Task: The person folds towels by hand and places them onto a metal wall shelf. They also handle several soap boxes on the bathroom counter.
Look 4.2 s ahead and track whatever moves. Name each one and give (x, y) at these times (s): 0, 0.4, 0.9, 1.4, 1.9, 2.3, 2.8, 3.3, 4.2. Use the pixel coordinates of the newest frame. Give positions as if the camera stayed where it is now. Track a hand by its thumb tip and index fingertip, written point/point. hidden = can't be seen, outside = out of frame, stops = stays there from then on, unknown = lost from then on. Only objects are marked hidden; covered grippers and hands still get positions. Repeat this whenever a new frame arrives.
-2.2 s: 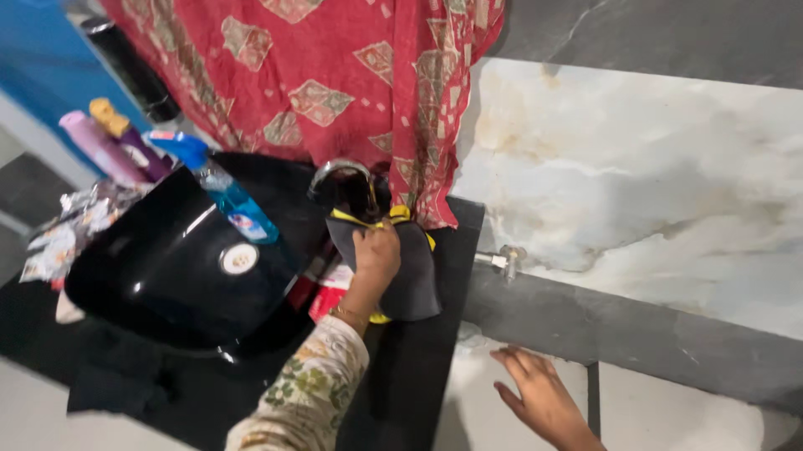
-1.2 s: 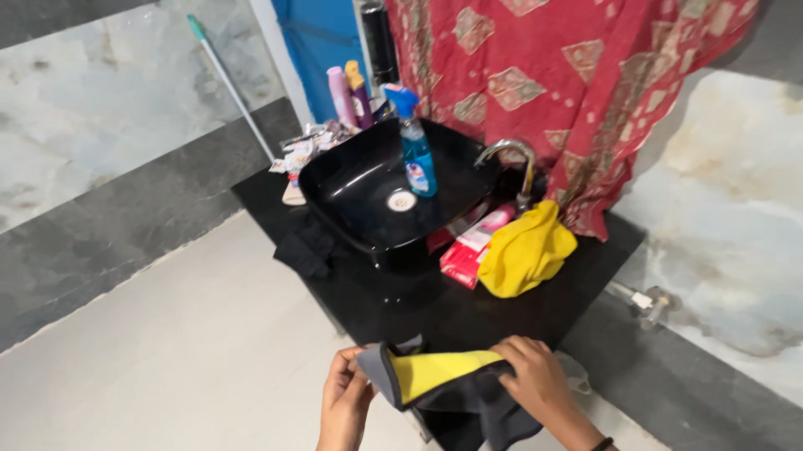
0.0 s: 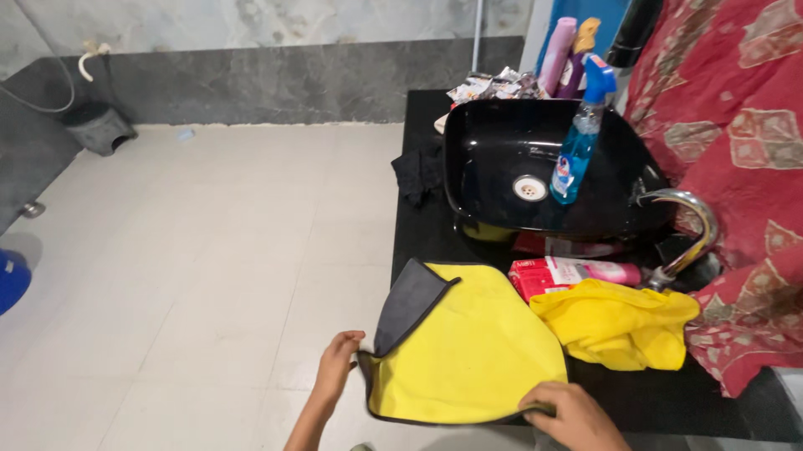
grey and yellow two-sided towel: (462, 345) (488, 343) (478, 354) (479, 330) (455, 349) (443, 332) (474, 327) (473, 298) (452, 324)
left hand: (354, 335)/(362, 331) (423, 325)/(414, 300) (380, 349)/(377, 350) (361, 306)/(373, 289) (421, 337)/(416, 321) (426, 410)/(439, 370) (381, 298)/(390, 288) (357, 304)/(367, 281) (359, 372)/(360, 385)
right hand: (531, 421)/(524, 406) (526, 399)/(521, 387) (548, 365)/(582, 346) (566, 307)/(580, 277) (516, 413)/(507, 384) (500, 370)/(505, 350) (537, 334)/(531, 303) (618, 329)/(619, 296) (530, 372)/(530, 367)

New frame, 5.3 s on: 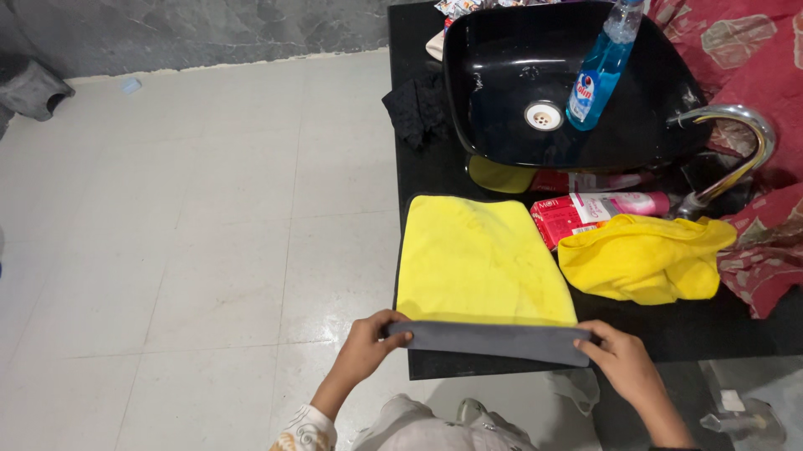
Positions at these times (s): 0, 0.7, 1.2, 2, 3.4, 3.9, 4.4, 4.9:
grey and yellow two-sided towel: (486, 282) (495, 282) (494, 280) (480, 301) (488, 297) (474, 297) (492, 300) (503, 295)
left hand: (408, 338)/(407, 325) (463, 358)/(473, 329) (460, 312)/(451, 302) (434, 345)/(426, 326) (498, 352)/(508, 326) (501, 357)/(509, 331) (402, 325)/(415, 296) (414, 284)/(412, 283)
right hand: (578, 345)/(578, 332) (514, 361)/(519, 335) (523, 330)/(526, 300) (545, 364)/(539, 339) (555, 289)/(582, 250) (525, 358)/(536, 329) (550, 363)/(554, 336) (581, 335)/(603, 318)

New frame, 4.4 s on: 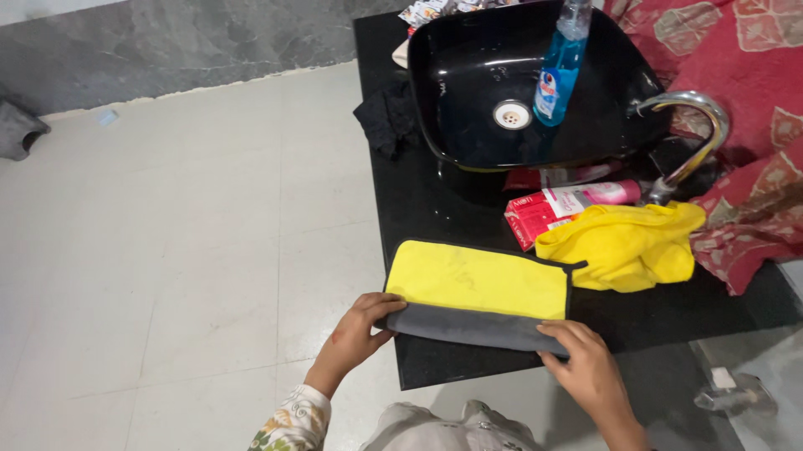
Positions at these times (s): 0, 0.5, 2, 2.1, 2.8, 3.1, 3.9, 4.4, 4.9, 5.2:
grey and yellow two-sided towel: (478, 298) (489, 292) (488, 323) (483, 324) (496, 311) (513, 307) (498, 296) (513, 308) (539, 347) (501, 335)
left hand: (392, 334)/(402, 304) (400, 292)/(399, 291) (410, 343)/(424, 311) (412, 335)/(412, 306) (415, 291)/(393, 300) (429, 281)/(414, 269) (563, 322)/(555, 284) (479, 324)/(455, 275) (455, 370)/(454, 335) (417, 389)/(416, 347)
right hand: (541, 353)/(542, 326) (568, 322)/(587, 303) (534, 361)/(559, 329) (535, 363)/(557, 332) (565, 323)/(603, 316) (432, 324)/(457, 277) (541, 337)/(563, 285) (548, 342)/(570, 296) (616, 363)/(603, 320) (580, 324)/(548, 286)

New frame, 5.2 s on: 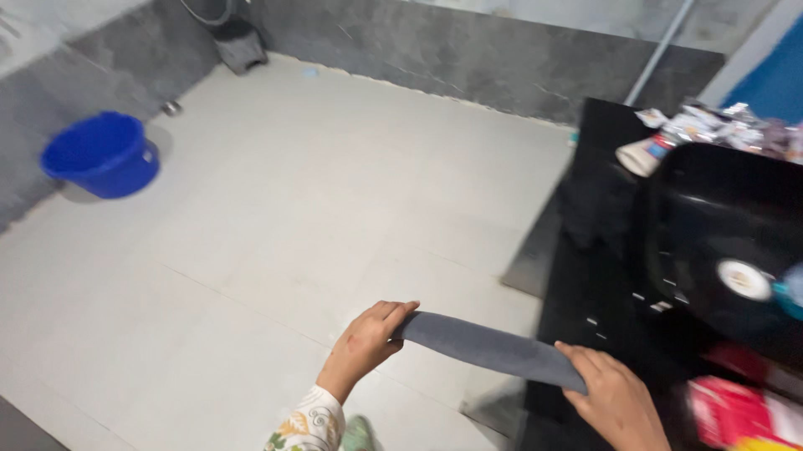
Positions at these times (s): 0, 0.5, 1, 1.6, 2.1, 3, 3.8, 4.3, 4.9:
grey and yellow two-sided towel: (489, 348) (411, 239) (391, 86) outside outside outside outside outside outside
left hand: (395, 341)/(414, 307) (328, 241)/(336, 217) (319, 94)/(319, 66) outside outside outside outside outside outside
right hand: (569, 392)/(558, 339) (494, 257)/(472, 219) (470, 101)/(463, 75) outside outside outside outside outside outside

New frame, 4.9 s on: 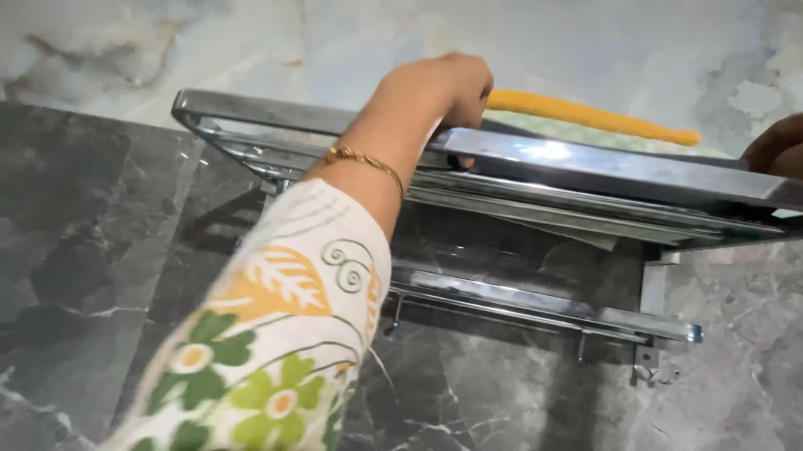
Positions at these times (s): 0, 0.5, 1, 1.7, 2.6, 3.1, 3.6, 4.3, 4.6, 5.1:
grey and yellow two-sided towel: (602, 150) (579, 180) (592, 187) (690, 257) hidden hidden hidden hidden hidden hidden
left hand: (462, 127)/(471, 110) (437, 156)/(432, 155) (452, 156)/(454, 147) (643, 443)/(714, 392) unknown
right hand: (729, 169)/(714, 163) (711, 183)/(697, 174) (743, 208)/(728, 208) outside unknown

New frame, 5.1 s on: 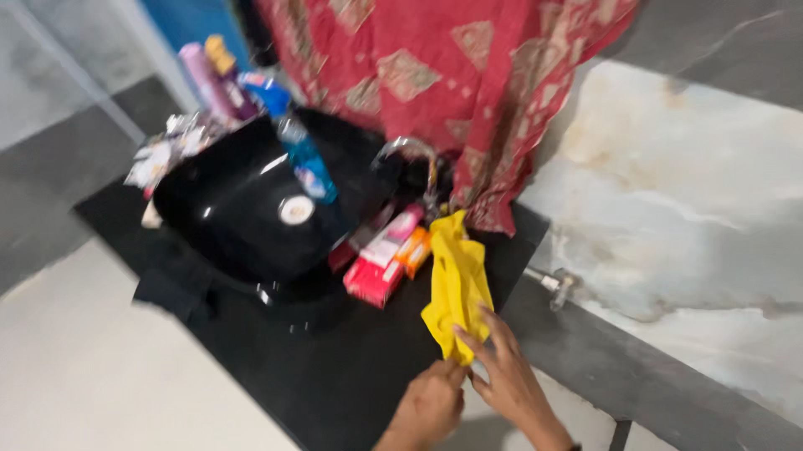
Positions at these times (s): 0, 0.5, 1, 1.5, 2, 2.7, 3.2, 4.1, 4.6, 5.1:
plain yellow towel: (458, 288) (352, 374) (363, 305) (365, 330) (362, 349) (328, 343) (333, 335) (313, 328) (328, 318) (318, 345)
left hand: (459, 396)/(466, 372) (316, 408)/(305, 397) (129, 350)/(125, 346) (365, 366)/(363, 339) (284, 380)/(256, 368) outside (246, 439)/(255, 440) (327, 431)/(302, 400) (261, 438)/(257, 429) (257, 424)/(249, 424)
right hand: (474, 375)/(461, 330) (413, 380)/(412, 367) (474, 281)/(492, 249) (412, 365)/(398, 344) (436, 301)/(422, 287) (469, 317)/(461, 304) (453, 296)/(448, 285) (420, 373)/(410, 330) (468, 296)/(463, 290) (446, 293)/(447, 284)

